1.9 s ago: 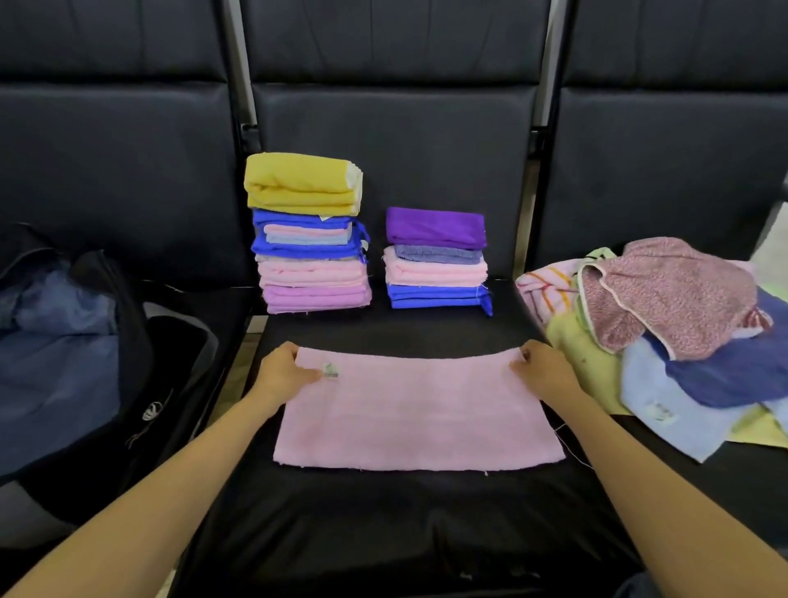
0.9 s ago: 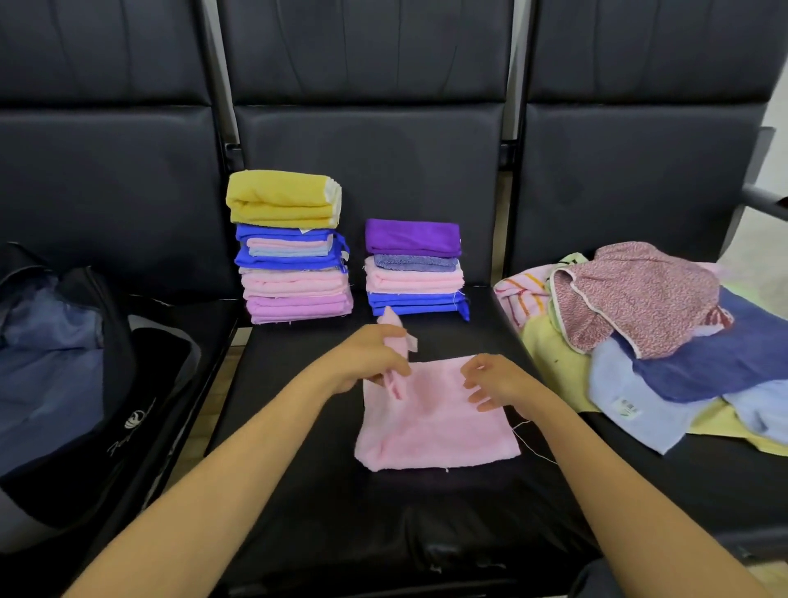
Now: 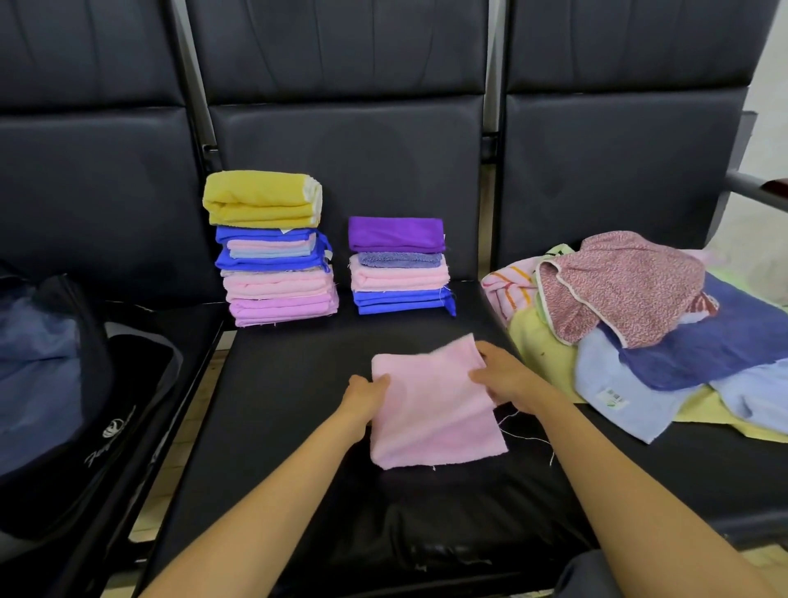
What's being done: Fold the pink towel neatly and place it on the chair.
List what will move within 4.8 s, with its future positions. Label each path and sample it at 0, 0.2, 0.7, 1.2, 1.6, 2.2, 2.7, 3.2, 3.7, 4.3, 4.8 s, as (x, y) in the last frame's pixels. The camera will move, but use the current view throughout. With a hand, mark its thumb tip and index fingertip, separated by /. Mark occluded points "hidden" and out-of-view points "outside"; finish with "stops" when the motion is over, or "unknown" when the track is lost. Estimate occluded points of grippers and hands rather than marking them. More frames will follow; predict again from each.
light pink towel: (433, 407) (438, 408) (431, 377) (380, 384) (375, 395) (372, 367) (384, 368) (392, 218) stops
left hand: (387, 377)/(367, 385) (409, 397)/(381, 391) (445, 333)/(435, 320) (338, 343)/(320, 337) (339, 413)/(343, 350) (326, 372)/(326, 357) (349, 361)/(337, 360) (359, 221)/(341, 212) (360, 229)/(348, 225) (398, 245)/(381, 249) (537, 340)/(545, 332)
right hand: (467, 374)/(459, 351) (465, 380)/(471, 342) (449, 342)/(448, 355) (418, 354)/(417, 323) (404, 405)/(394, 356) (399, 362)/(408, 337) (422, 342)/(435, 336) (431, 218)/(441, 197) (423, 218)/(434, 205) (458, 229)/(466, 218) (607, 329)/(609, 324)

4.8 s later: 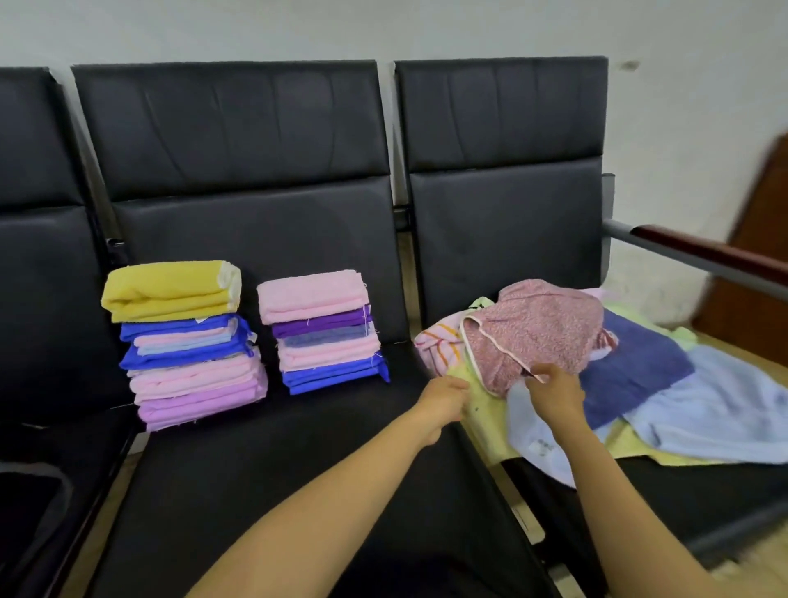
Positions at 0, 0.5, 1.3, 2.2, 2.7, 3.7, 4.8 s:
dusty pink leaf-patterned towel: (537, 330) (538, 331) (513, 370) (278, 495) (298, 475) (315, 480) (301, 475)
left hand: (467, 400)/(474, 390) (499, 387)/(500, 375) (490, 356)/(505, 341) (200, 500)/(151, 496) (293, 550)/(276, 525) (216, 454)/(216, 452) (231, 444)/(234, 474)
right hand: (529, 379)/(531, 372) (537, 381)/(546, 360) (538, 334)/(519, 348) (292, 488)/(292, 465) (342, 482)/(324, 433) (308, 455)/(306, 452) (331, 443)/(321, 427)

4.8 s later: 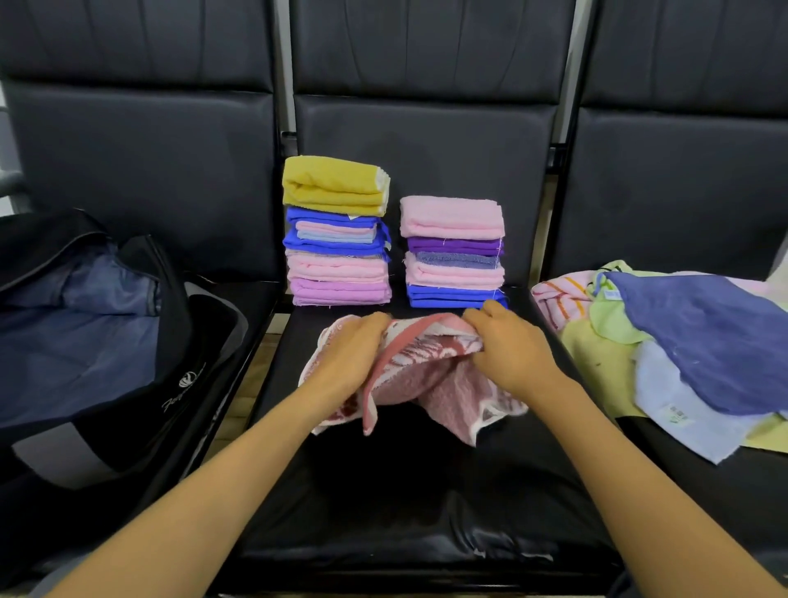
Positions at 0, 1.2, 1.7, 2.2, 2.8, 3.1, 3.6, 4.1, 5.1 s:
dusty pink leaf-patterned towel: (421, 370) (426, 394) (425, 402) (425, 382) (430, 389) (440, 404) (503, 364) (462, 271) (431, 418)
left hand: (394, 314)/(394, 340) (398, 381)/(413, 355) (372, 393)/(375, 375) (396, 409)/(388, 353) (392, 373)/(378, 352) (380, 395)/(384, 386) (379, 328)/(406, 285) (343, 215)/(350, 189) (344, 395)/(345, 393)
right hand: (470, 343)/(461, 328) (465, 415)/(453, 375) (487, 434)/(478, 398) (472, 392)/(478, 342) (472, 388)/(475, 361) (504, 391)/(504, 364) (599, 354)/(569, 277) (583, 232)/(571, 201) (499, 409)/(513, 413)

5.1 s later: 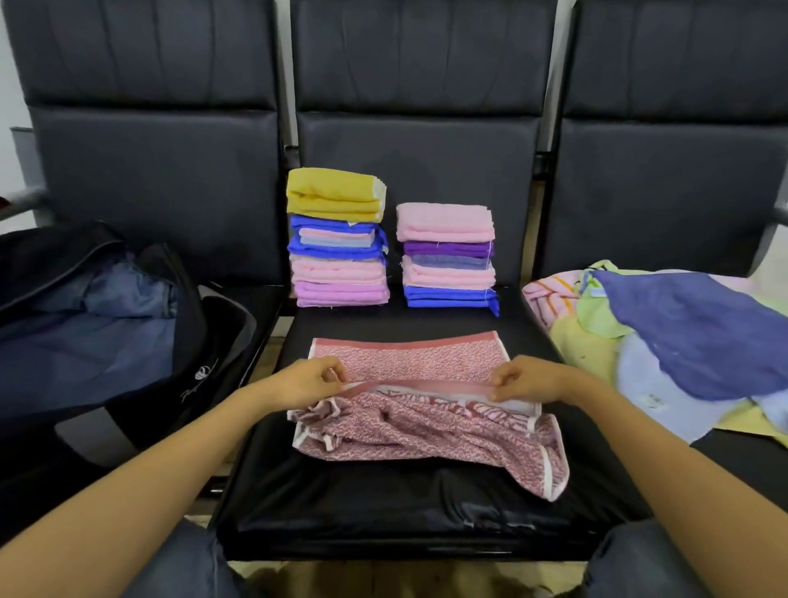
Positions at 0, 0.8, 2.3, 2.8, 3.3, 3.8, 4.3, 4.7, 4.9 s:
dusty pink leaf-patterned towel: (425, 407) (422, 407) (428, 384) (449, 262) (440, 335) (431, 286) (424, 412) (422, 404) (421, 406)
left hand: (344, 386)/(346, 385) (346, 374)/(340, 376) (322, 323)/(300, 317) (285, 153)/(258, 129) (298, 178)/(286, 183) (302, 258)/(291, 266) (318, 363)/(306, 370) (328, 347)/(317, 356) (338, 369)/(325, 366)
right hand: (488, 397)/(501, 401) (484, 361)/(483, 351) (515, 313)/(537, 313) (644, 140)/(671, 139) (608, 195)/(624, 203) (580, 253)/(592, 260) (529, 373)/(536, 384) (517, 348)/(527, 362) (517, 351)/(528, 363)

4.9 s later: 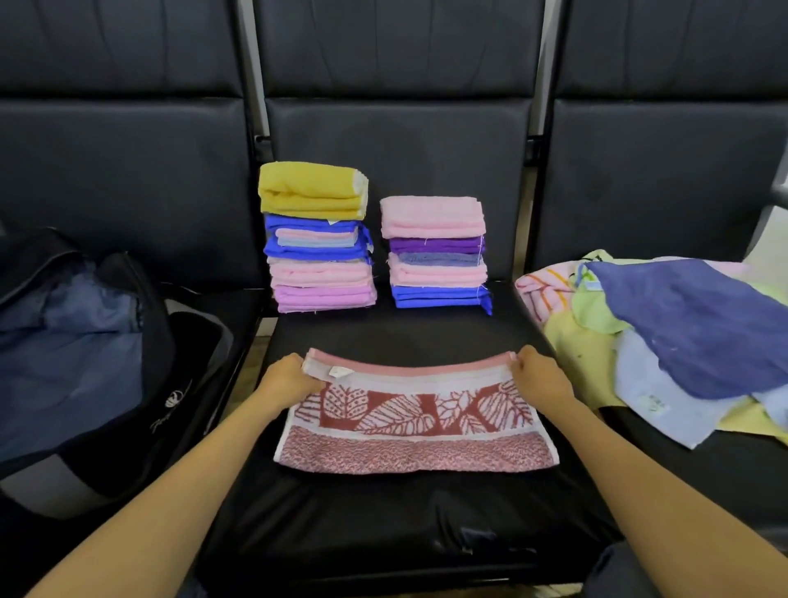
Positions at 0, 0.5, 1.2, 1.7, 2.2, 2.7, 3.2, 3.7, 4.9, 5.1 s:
dusty pink leaf-patterned towel: (414, 417) (398, 405) (417, 404) (460, 394) (463, 399) (443, 381) (406, 367) (410, 358) (430, 343) (433, 301)
left hand: (324, 382)/(310, 379) (315, 368)/(294, 358) (384, 357)/(391, 319) (509, 405)/(513, 367) (433, 392)/(395, 375) (442, 357)/(443, 352) (362, 329)/(351, 299) (383, 381)/(377, 305) (396, 352)/(407, 341) (398, 317)/(409, 295)
right hand: (512, 354)/(524, 365) (454, 412)/(450, 385) (454, 389)/(437, 391) (511, 355)/(496, 391) (499, 385)/(514, 361) (487, 345)/(478, 377) (450, 348)/(447, 305) (439, 383)/(441, 322) (467, 337)/(471, 316) (471, 311)/(467, 301)

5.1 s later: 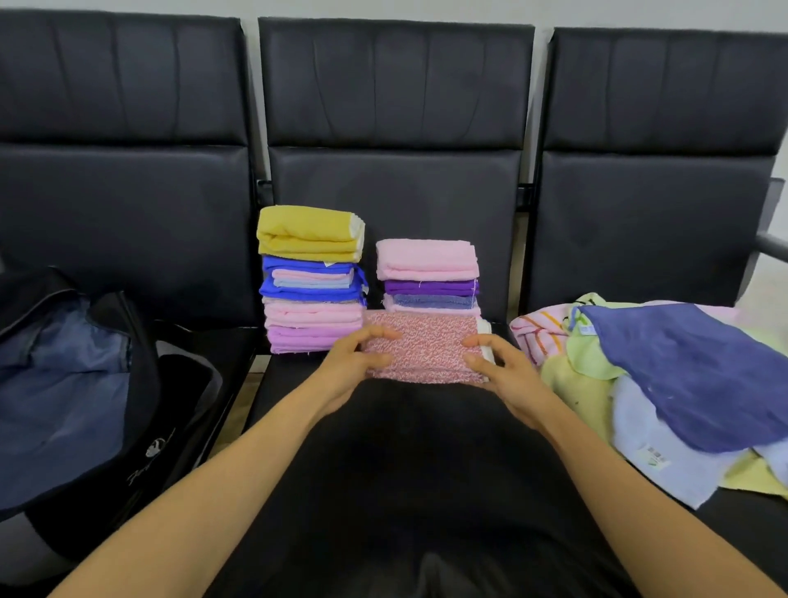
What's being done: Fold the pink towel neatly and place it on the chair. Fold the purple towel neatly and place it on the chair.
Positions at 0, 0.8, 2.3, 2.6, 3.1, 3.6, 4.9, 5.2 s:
dusty pink leaf-patterned towel: (425, 346) (419, 239) stops
blue-purple towel: (693, 372) (693, 372) (707, 369) (625, 367) (485, 359) (428, 418) (400, 442) (402, 442)
left hand: (390, 362)/(401, 339) (386, 241)/(397, 230) (637, 424)/(617, 417) (613, 335)/(599, 331) (482, 272)/(474, 270) (319, 326)/(314, 316) (309, 457)/(303, 455) (339, 501)/(329, 466)
right hand: (464, 356)/(460, 346) (456, 233)/(443, 232) (686, 371)/(678, 369) (654, 310)/(629, 308) (551, 276)/(551, 251) (498, 319)/(485, 306) (470, 456)/(475, 469) (443, 460)/(439, 467)

